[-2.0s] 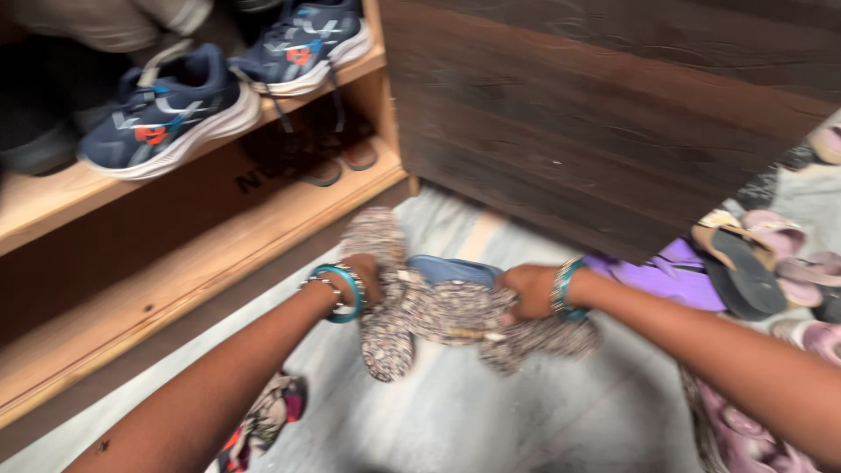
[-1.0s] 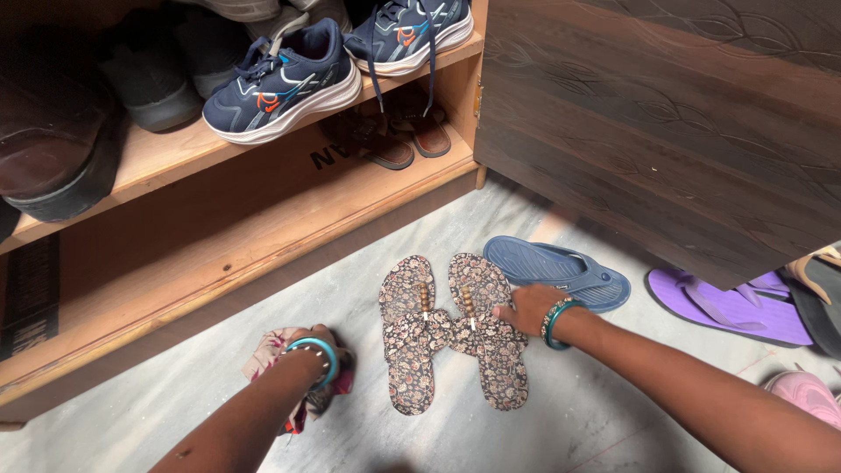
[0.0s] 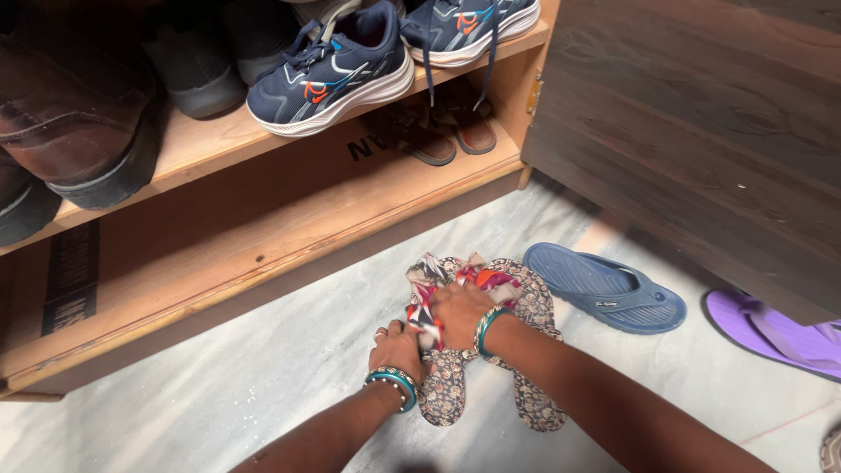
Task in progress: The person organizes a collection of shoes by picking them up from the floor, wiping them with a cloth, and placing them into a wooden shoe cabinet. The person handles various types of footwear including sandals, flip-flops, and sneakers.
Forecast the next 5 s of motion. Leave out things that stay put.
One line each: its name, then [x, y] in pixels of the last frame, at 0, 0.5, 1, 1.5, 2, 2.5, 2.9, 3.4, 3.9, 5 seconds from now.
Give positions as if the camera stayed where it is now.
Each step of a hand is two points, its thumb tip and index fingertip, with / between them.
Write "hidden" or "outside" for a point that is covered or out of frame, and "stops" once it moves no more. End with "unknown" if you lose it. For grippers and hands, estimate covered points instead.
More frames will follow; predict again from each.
floral patterned sandal: [440, 361] [438, 360] [440, 343] [444, 338] [443, 343] [438, 333] stops
floral patterned sandal: [531, 344] [531, 344] [531, 344] [531, 344] [531, 344] [534, 363] [538, 354] [536, 356] stops
multicolored cloth: [453, 292] [451, 295] [469, 320] [484, 332] [513, 283] [539, 309] [539, 319] [542, 318] [522, 297] [552, 316]
left hand: [434, 372]/[416, 331] [432, 372]/[414, 336] [425, 365]/[415, 319] [426, 350]/[416, 321] [463, 335]/[461, 297] [515, 369]/[488, 337] [511, 362]/[497, 333] [507, 364]/[496, 340] stops
right hand: [445, 334]/[442, 320] [440, 319]/[425, 312] [464, 352]/[436, 347] [468, 378]/[460, 373] [536, 302]/[516, 279] [557, 330]/[546, 295] [565, 332]/[537, 319] [550, 335]/[534, 337] [526, 325]/[506, 304] [548, 345]/[529, 336]

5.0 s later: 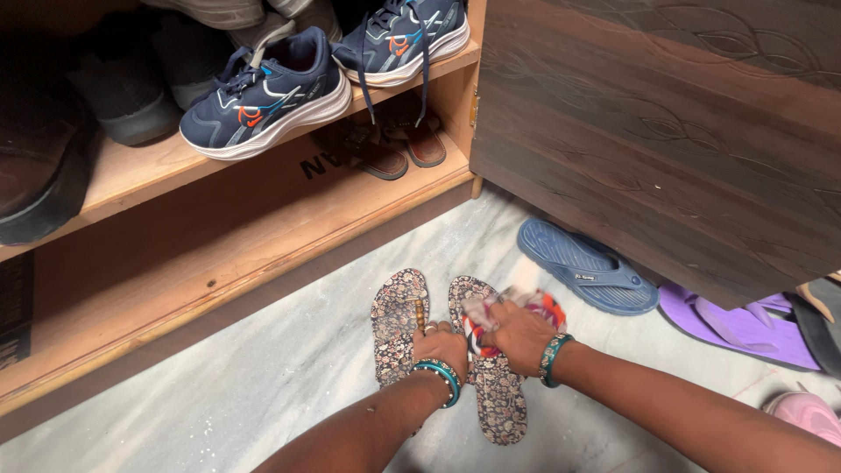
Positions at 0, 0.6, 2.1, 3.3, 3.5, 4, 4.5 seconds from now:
floral patterned sandal: [397, 342] [397, 342] [398, 363] [440, 366] [452, 360] [467, 333] [469, 328]
floral patterned sandal: [491, 364] [496, 368] [467, 304] [436, 291] [432, 293] [416, 292] [411, 291]
multicolored cloth: [510, 317] [525, 313] [491, 360] [483, 335] [518, 331] [469, 363] [461, 368]
left hand: [467, 368]/[454, 348] [470, 364]/[454, 342] [410, 369]/[468, 316] [447, 324]/[430, 312] [454, 316]/[432, 309] [453, 304]/[433, 306] [448, 304]/[431, 304]
right hand: [506, 346]/[488, 339] [527, 330]/[508, 322] [517, 379]/[492, 367] [505, 350]/[494, 340] [524, 340]/[518, 320] [482, 380]/[466, 360] [479, 387]/[472, 371]

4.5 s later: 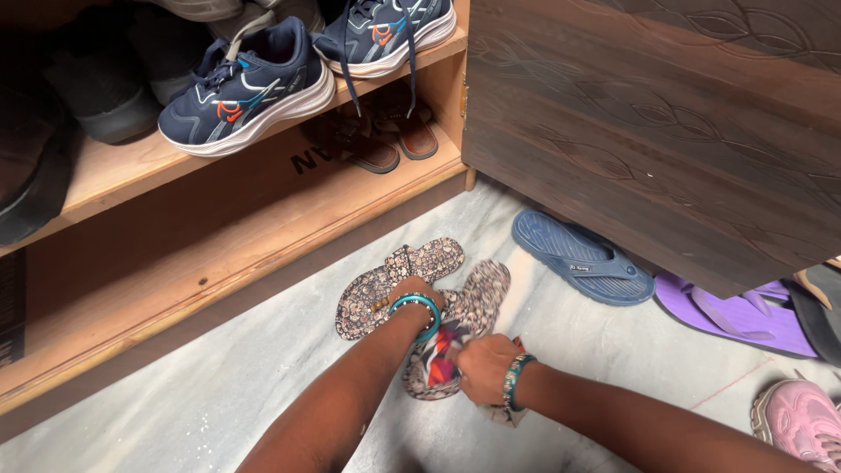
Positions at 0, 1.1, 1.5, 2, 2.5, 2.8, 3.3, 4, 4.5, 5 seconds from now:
floral patterned sandal: [460, 322] [422, 355] [387, 341] [371, 335] [395, 316] [404, 293] [364, 176] [388, 162] [371, 177] [368, 152]
floral patterned sandal: [397, 285] [428, 284] [444, 321] [446, 330] [462, 301] [470, 252] [423, 143] [416, 141] [395, 154] [394, 135]
multicolored cloth: [453, 361] [516, 363] [552, 383] [564, 341] stops
left hand: [439, 297]/[422, 297] [445, 312]/[446, 304] [421, 313]/[427, 300] [372, 323]/[343, 325] [392, 346]/[370, 338] [392, 309]/[381, 307] [342, 179]/[329, 182] [380, 162]/[360, 170] [346, 163]/[334, 162] [382, 169]/[342, 161]
right hand: [469, 381]/[462, 365] [529, 342]/[519, 330] [528, 339]/[530, 313] [443, 375]/[489, 303] [465, 342]/[495, 322] [492, 295]/[503, 263] [436, 147]/[437, 140] [420, 123]/[433, 121] [409, 152]/[421, 154] [389, 165]/[401, 130]

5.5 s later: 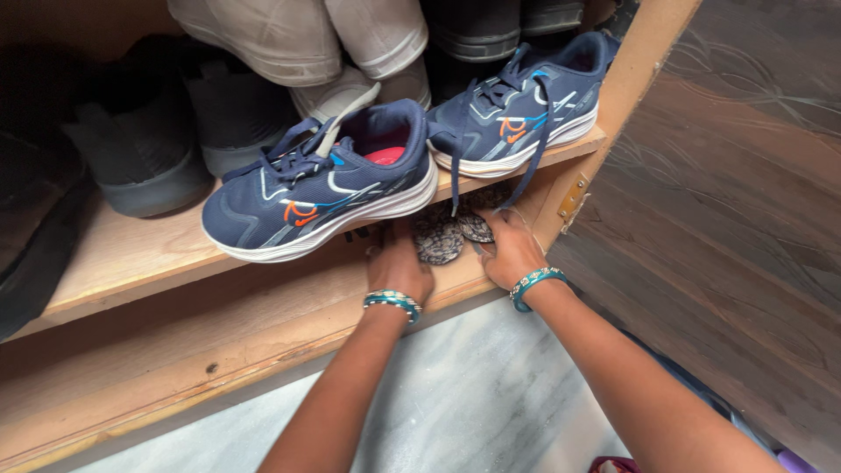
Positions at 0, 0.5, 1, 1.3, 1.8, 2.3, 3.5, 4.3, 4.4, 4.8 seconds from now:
floral patterned sandal: [436, 236] [443, 235] [431, 245] [441, 233] [433, 236] [409, 200] stops
floral patterned sandal: [476, 221] [479, 227] [480, 228] [482, 221] [476, 223] [475, 184] stops
blue flip-flop: [710, 410] [710, 410] [710, 410] [710, 410] [710, 410] [710, 410] [689, 416] [621, 421] [622, 421] [642, 399]
purple flip-flop: [794, 462] [794, 462] [794, 462] [794, 462] [794, 462] [794, 462] [762, 458] outside outside outside
left hand: [422, 268]/[394, 217] [446, 243]/[400, 210] [397, 214]/[391, 217] [464, 250]/[399, 212] [458, 260]/[393, 215] [549, 327]/[536, 282] outside outside/[690, 441] outside/[691, 442] [674, 421]/[640, 412]
right hand: [481, 254]/[479, 206] [471, 247]/[482, 214] [475, 247]/[476, 221] [475, 254]/[483, 217] [475, 257]/[482, 216] [573, 371]/[563, 310] outside outside outside outside

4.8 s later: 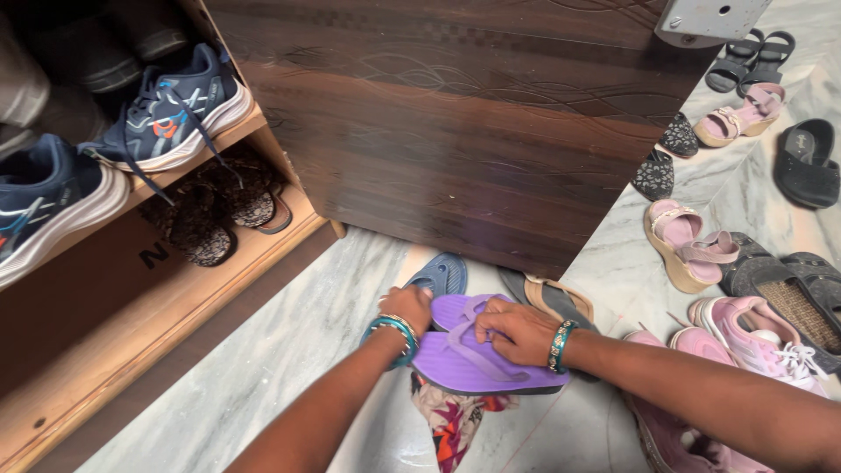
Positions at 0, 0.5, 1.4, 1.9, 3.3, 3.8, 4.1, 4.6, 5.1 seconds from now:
purple flip-flop: [484, 364] [409, 343] [376, 361] [363, 336] [335, 328] [301, 320] [198, 322] [108, 330] [138, 321]
purple flip-flop: [460, 311] [406, 287] [407, 348] [383, 346] [360, 333] [343, 322] [269, 316] [153, 294] [133, 291]
left hand: [427, 290]/[416, 297] [325, 259]/[321, 269] [360, 371]/[348, 376] [363, 348]/[351, 359] [303, 318]/[318, 317] [284, 330]/[282, 326] [170, 334]/[178, 332] [82, 339]/[81, 332] [130, 321]/[42, 344]
right hand: [497, 339]/[484, 337] [411, 326]/[401, 319] [407, 380]/[422, 329] [397, 410]/[390, 331] [362, 356]/[363, 309] [363, 326]/[348, 316] [288, 323]/[278, 307] [171, 296]/[178, 270] [143, 326]/[137, 269]

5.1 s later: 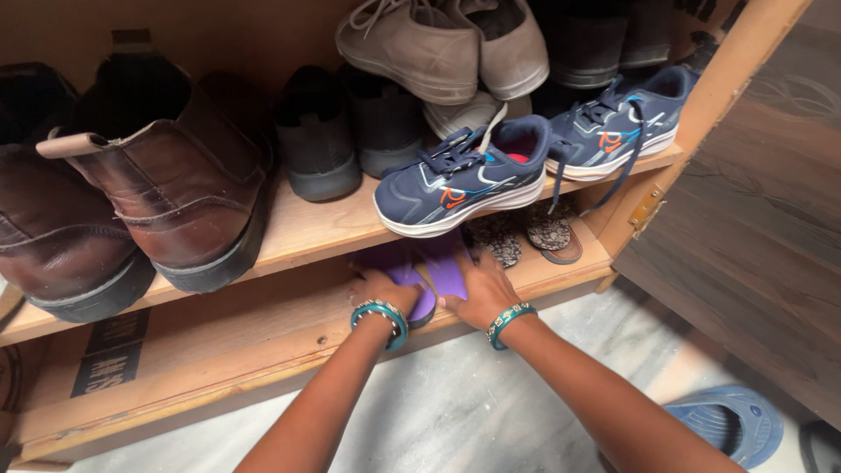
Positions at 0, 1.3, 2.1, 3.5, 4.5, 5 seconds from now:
blue flip-flop: [716, 428] [716, 428] [716, 428] [761, 468] outside outside
black flip-flop with tan strap: [823, 449] [823, 449] [823, 449] outside outside outside
left hand: [421, 285]/[353, 269] [579, 360]/[559, 306] outside outside/[754, 444] outside outside
right hand: [445, 302]/[457, 249] [628, 366]/[591, 331] outside outside outside outside

